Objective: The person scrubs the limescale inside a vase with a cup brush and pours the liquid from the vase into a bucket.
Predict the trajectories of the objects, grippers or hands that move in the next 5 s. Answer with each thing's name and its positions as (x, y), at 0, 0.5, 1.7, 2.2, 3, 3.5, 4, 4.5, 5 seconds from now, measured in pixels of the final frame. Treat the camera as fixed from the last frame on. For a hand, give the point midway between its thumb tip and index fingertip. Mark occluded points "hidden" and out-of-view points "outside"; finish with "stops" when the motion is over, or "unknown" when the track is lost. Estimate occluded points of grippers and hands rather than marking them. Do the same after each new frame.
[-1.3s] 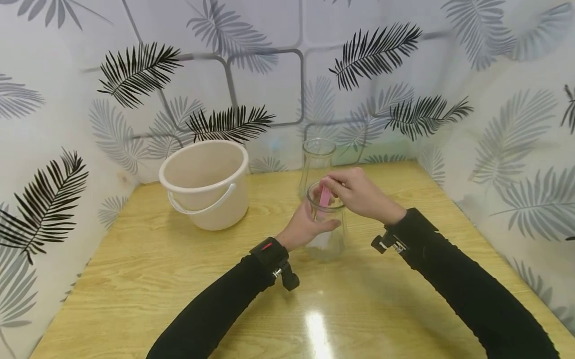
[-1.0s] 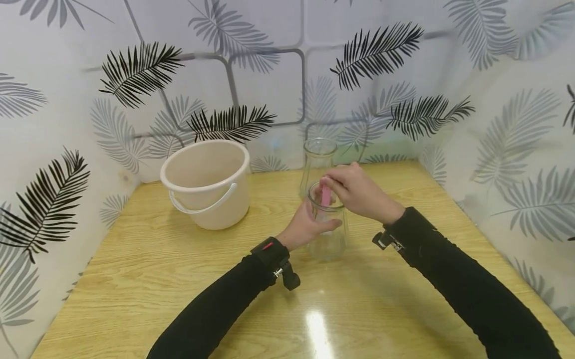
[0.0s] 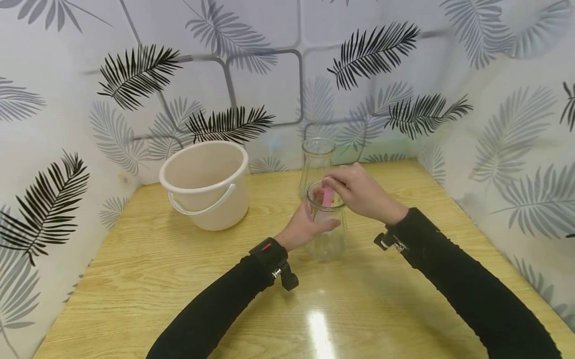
pink-handled cup brush with white sponge head: (325, 209) (331, 212) (321, 216) (318, 216) (329, 217) (339, 185) (325, 208) (325, 201) (326, 197)
right hand: (322, 185) (331, 188) (329, 183) (326, 184) (333, 185) (342, 165) (328, 192) (336, 176) (337, 170)

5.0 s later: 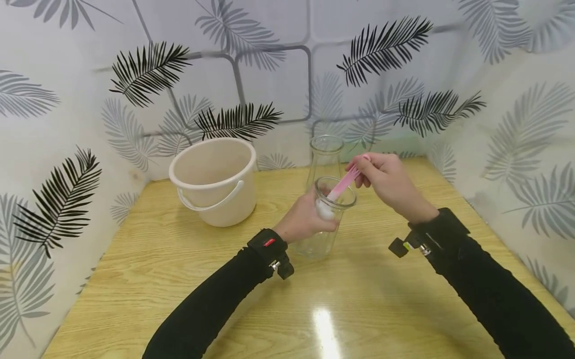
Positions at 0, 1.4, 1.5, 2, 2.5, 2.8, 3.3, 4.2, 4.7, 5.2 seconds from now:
clear glass vase: (323, 221) (323, 221) (324, 220) (326, 222) (325, 221) (326, 223) (327, 223) (323, 221) (320, 221) (310, 201)
pink-handled cup brush with white sponge head: (334, 194) (324, 216) (324, 214) (347, 187) (327, 218) (344, 188) (333, 210) (390, 159) (362, 223) (358, 237)
left hand: (334, 206) (334, 205) (334, 206) (337, 206) (336, 207) (337, 205) (341, 207) (333, 205) (328, 203) (315, 181)
right hand: (346, 168) (331, 188) (334, 183) (357, 155) (333, 192) (348, 168) (335, 192) (417, 139) (359, 234) (328, 208)

